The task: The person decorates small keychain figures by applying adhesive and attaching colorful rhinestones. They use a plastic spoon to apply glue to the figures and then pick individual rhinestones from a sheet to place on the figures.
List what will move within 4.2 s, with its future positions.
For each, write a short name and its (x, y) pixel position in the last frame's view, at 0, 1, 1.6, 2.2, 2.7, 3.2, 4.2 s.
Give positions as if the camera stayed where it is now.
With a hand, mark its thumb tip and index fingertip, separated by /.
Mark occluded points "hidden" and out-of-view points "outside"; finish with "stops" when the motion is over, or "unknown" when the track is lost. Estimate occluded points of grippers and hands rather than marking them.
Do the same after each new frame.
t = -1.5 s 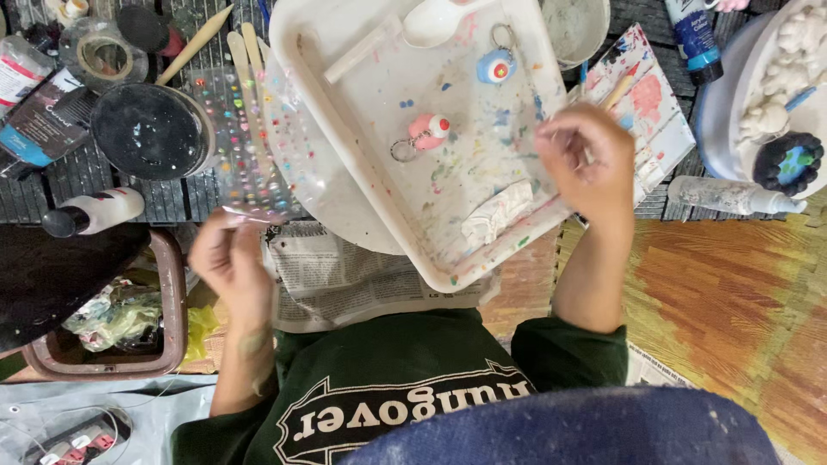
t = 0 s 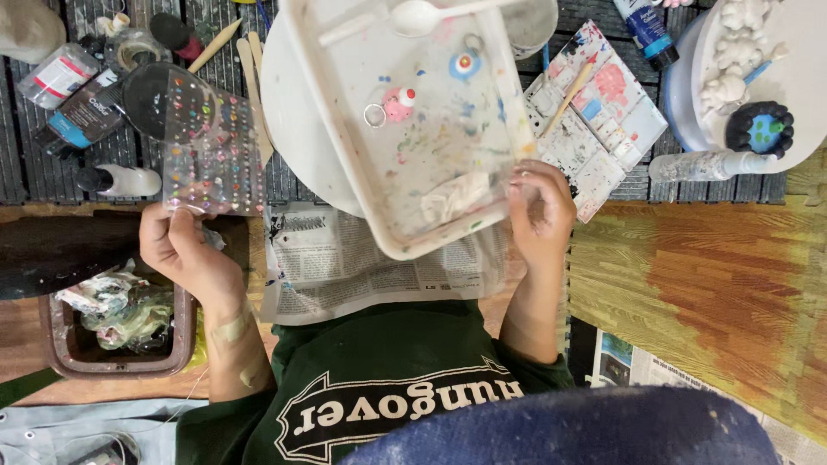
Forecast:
clear sheet of colorful rhinestones: (213, 145) (296, 188) (285, 177) (321, 131) (341, 149) (338, 145) (296, 144)
left hand: (180, 211)/(192, 209) (245, 228)/(255, 222) (237, 220)/(249, 216) (283, 192)/(291, 183) (306, 204)/(301, 180) (313, 197)/(306, 187) (318, 196)/(308, 187)
right hand: (513, 187)/(516, 179) (479, 177)/(493, 165) (437, 108)/(433, 85) (417, 172)/(416, 161) (453, 140)/(454, 131) (456, 136)/(456, 127) (440, 100)/(423, 84)

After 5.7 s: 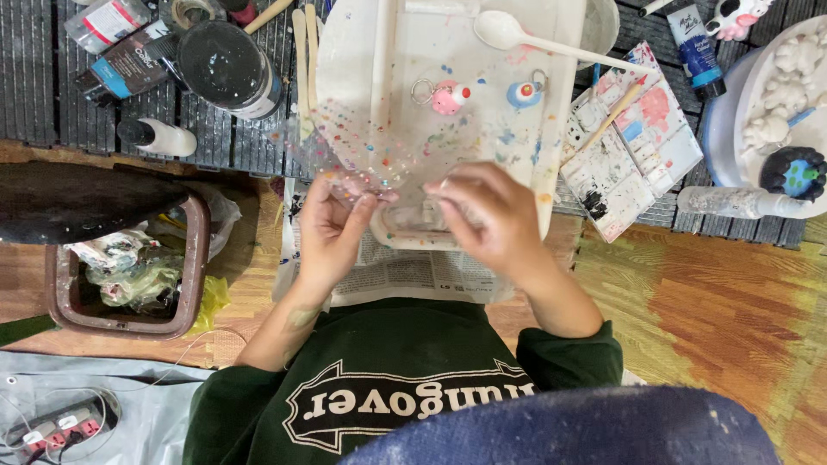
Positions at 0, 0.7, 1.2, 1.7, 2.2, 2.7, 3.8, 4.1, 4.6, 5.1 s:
clear sheet of colorful rhinestones: (346, 149) (361, 137) (364, 141) (383, 148) (380, 142) (400, 141) (391, 143) (388, 149) (289, 105) (342, 105)
left hand: (369, 200)/(361, 186) (386, 206)/(380, 189) (388, 208)/(381, 191) (393, 211)/(387, 193) (381, 197)/(379, 186) (402, 195)/(399, 182) (409, 203)/(404, 190) (409, 203)/(403, 193) (295, 164)/(295, 159) (329, 150)/(311, 115)
right hand: (445, 197)/(439, 189) (424, 207)/(417, 196) (428, 211)/(413, 198) (445, 196)/(452, 167) (448, 191)/(460, 169) (423, 190)/(432, 180) (419, 189)/(424, 181) (421, 190)/(424, 182) (482, 160)/(482, 158) (541, 166)/(542, 166)

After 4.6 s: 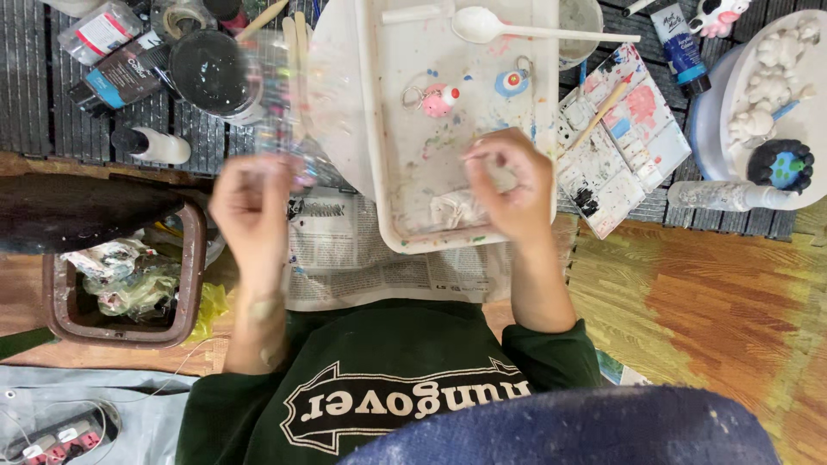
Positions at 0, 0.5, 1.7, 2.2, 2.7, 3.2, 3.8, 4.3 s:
clear sheet of colorful rhinestones: (278, 110) (331, 108) stops
left hand: (286, 168)/(286, 164) (319, 154)/(301, 120) (414, 217)/(410, 181) (413, 218)/(409, 181) (414, 218)/(409, 183) (413, 219)/(410, 183) (412, 219)/(410, 184) (338, 176)/(336, 162)
right hand: (471, 158)/(471, 156) (531, 163)/(531, 163) (465, 93)/(470, 89) (463, 97)/(467, 88) (468, 94)/(472, 86) (468, 99)/(473, 89) (468, 100)/(473, 94) (541, 39)/(542, 26)

